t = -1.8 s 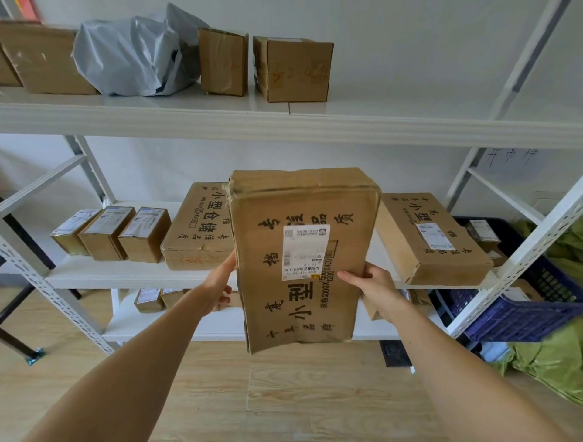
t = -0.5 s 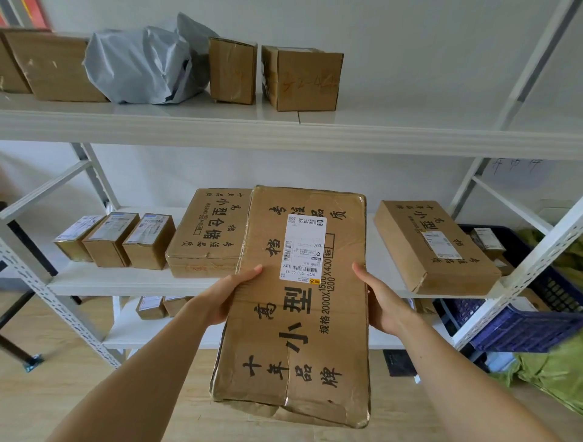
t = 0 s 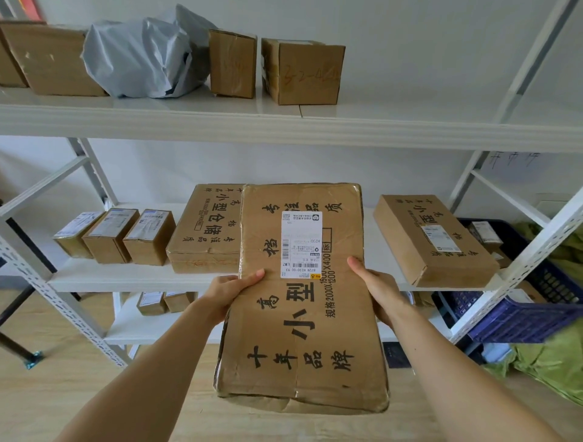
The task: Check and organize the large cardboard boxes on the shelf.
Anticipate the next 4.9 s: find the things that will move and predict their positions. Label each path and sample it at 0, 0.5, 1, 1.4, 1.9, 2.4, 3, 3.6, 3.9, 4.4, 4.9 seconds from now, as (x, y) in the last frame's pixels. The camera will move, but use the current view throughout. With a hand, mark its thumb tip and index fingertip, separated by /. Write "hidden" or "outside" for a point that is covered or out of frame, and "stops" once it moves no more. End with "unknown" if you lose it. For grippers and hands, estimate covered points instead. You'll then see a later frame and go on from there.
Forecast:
large crumpled cardboard box with shipping label: (302, 287) (307, 276) (315, 279) (326, 281) (387, 323) (516, 378) outside outside outside outside (574, 247)
left hand: (266, 274)/(256, 285) (265, 262)/(260, 277) (281, 308)/(275, 306) (290, 314)/(285, 287) (348, 328)/(339, 327) (475, 383)/(447, 379) outside outside outside (573, 250)/(561, 258) (554, 246)/(543, 251)
right hand: (344, 257)/(343, 273) (348, 282)/(345, 292) (352, 299)/(350, 302) (361, 316)/(357, 306) (421, 371)/(420, 357) (577, 403)/(557, 414) outside outside outside outside outside

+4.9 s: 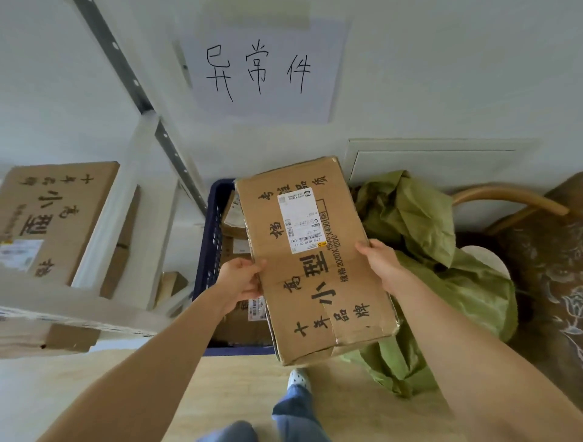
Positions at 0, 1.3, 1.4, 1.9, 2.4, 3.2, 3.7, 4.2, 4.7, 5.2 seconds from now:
large crumpled cardboard box with shipping label: (314, 260) (289, 270) (287, 270) (288, 265) (281, 240) (279, 211) (268, 200) (270, 198) stops
left hand: (268, 263)/(259, 266) (247, 266)/(240, 264) (245, 264)/(238, 259) (247, 256)/(234, 250) (242, 245)/(239, 251) (268, 242)/(267, 243) (273, 229)/(270, 231) (280, 222)/(278, 227) (278, 221)/(279, 229) (258, 244)/(253, 246)
right hand: (357, 241)/(356, 241) (323, 253)/(325, 252) (320, 260)/(324, 258) (314, 266)/(323, 258) (321, 244)/(345, 244) (336, 221)/(373, 222) (323, 207)/(347, 206) (323, 201)/(346, 197) (321, 201)/(346, 197) (309, 200)/(330, 188)

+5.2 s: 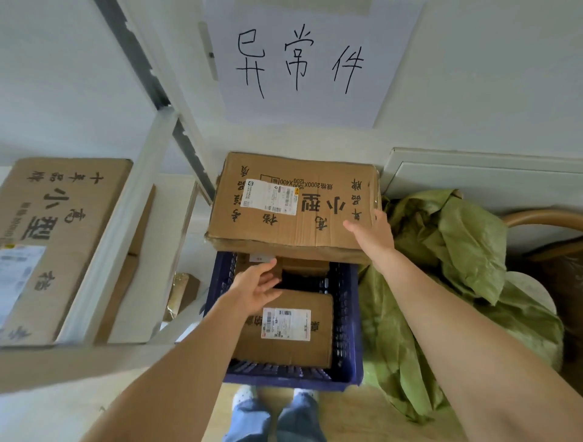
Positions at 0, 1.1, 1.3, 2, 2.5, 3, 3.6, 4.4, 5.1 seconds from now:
large cardboard box with split edges and shipping label: (55, 246) (55, 246) (55, 246) (55, 246) (75, 259) (100, 253) (50, 300) outside outside
left hand: (281, 266)/(274, 266) outside outside outside outside outside/(12, 277) outside outside outside
right hand: (344, 221)/(369, 207) outside outside outside/(24, 395) (34, 327)/(84, 314) (72, 290)/(107, 285) outside/(50, 341) outside outside

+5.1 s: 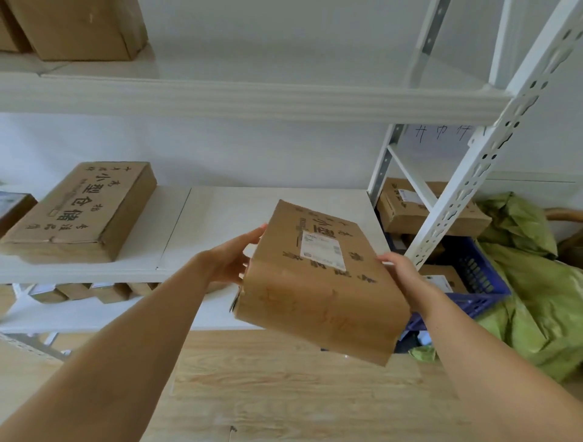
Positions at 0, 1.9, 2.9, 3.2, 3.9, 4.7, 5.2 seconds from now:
large cardboard box with split edges and shipping label: (321, 278) (301, 232) (312, 259) (312, 261) (312, 263) (266, 277) (259, 275)
left hand: (271, 228)/(271, 250) (240, 262)/(249, 267) (280, 230)/(272, 243) (274, 247)/(273, 256) (273, 251)/(273, 263) (225, 275)/(234, 288) (222, 276)/(216, 284)
right hand: (376, 258)/(366, 271) (350, 267)/(356, 248) (362, 241)/(362, 248) (358, 241)/(357, 244) (358, 247)/(351, 251) (309, 261)/(305, 270) (292, 260)/(294, 265)

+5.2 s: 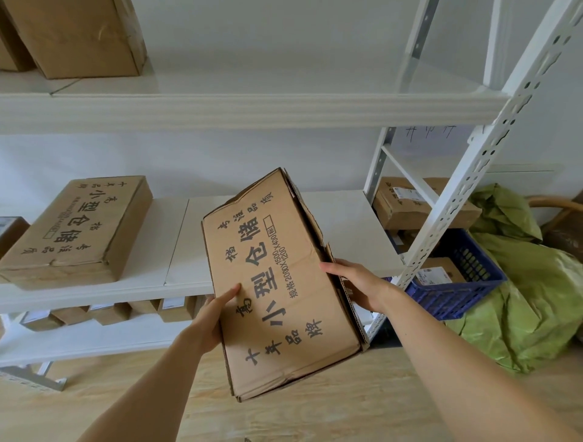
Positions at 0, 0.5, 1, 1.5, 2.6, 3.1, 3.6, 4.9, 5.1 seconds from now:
large cardboard box with split edges and shipping label: (278, 283) (317, 290) (408, 351) (560, 415) (547, 231) (516, 195) (500, 182) (495, 113) (489, 118)
left hand: (242, 286)/(232, 295) (269, 288)/(266, 293) (349, 344)/(347, 350) (500, 405)/(459, 393) (493, 219)/(499, 228) (471, 194)/(476, 196) (470, 175)/(467, 179) (456, 126)/(460, 134) (450, 126)/(451, 137)
right hand: (316, 265)/(314, 269) (361, 280)/(352, 289) (463, 357)/(449, 361) outside outside (554, 176)/(551, 180) (527, 164)/(514, 172) (524, 142)/(528, 128) (521, 141)/(522, 132)

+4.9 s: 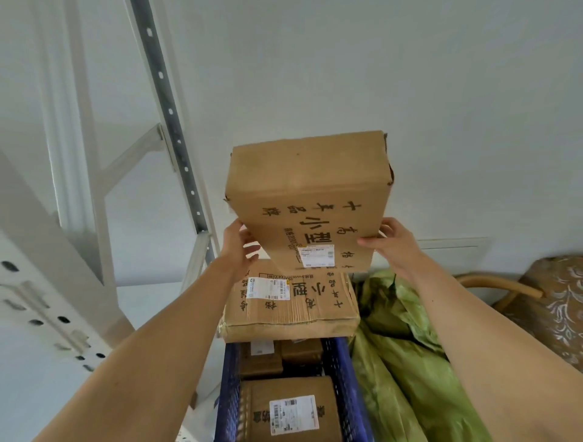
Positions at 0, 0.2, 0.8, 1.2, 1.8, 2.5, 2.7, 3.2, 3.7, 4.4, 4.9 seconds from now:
large cardboard box with split edges and shipping label: (310, 202) (306, 208) (314, 255) (320, 298) (307, 335) (289, 313) (289, 306) (287, 293) (291, 279) stops
left hand: (249, 222)/(262, 232) (246, 221)/(260, 232) (261, 261)/(261, 249) (280, 299)/(273, 301) (272, 340)/(254, 349) (278, 332)/(271, 345) (283, 327)/(274, 339) (295, 314)/(281, 334) (311, 299)/(297, 315) (313, 297)/(299, 319) (288, 326)/(278, 326)
right hand: (356, 245)/(367, 222) (351, 243)/(362, 225) (356, 245)/(356, 245) (358, 282)/(359, 282) (337, 312)/(338, 309) (350, 303)/(364, 292) (349, 297)/(374, 291) (350, 289)/(353, 288) (353, 284)/(357, 279) (356, 279)/(360, 274) (355, 293)/(361, 281)

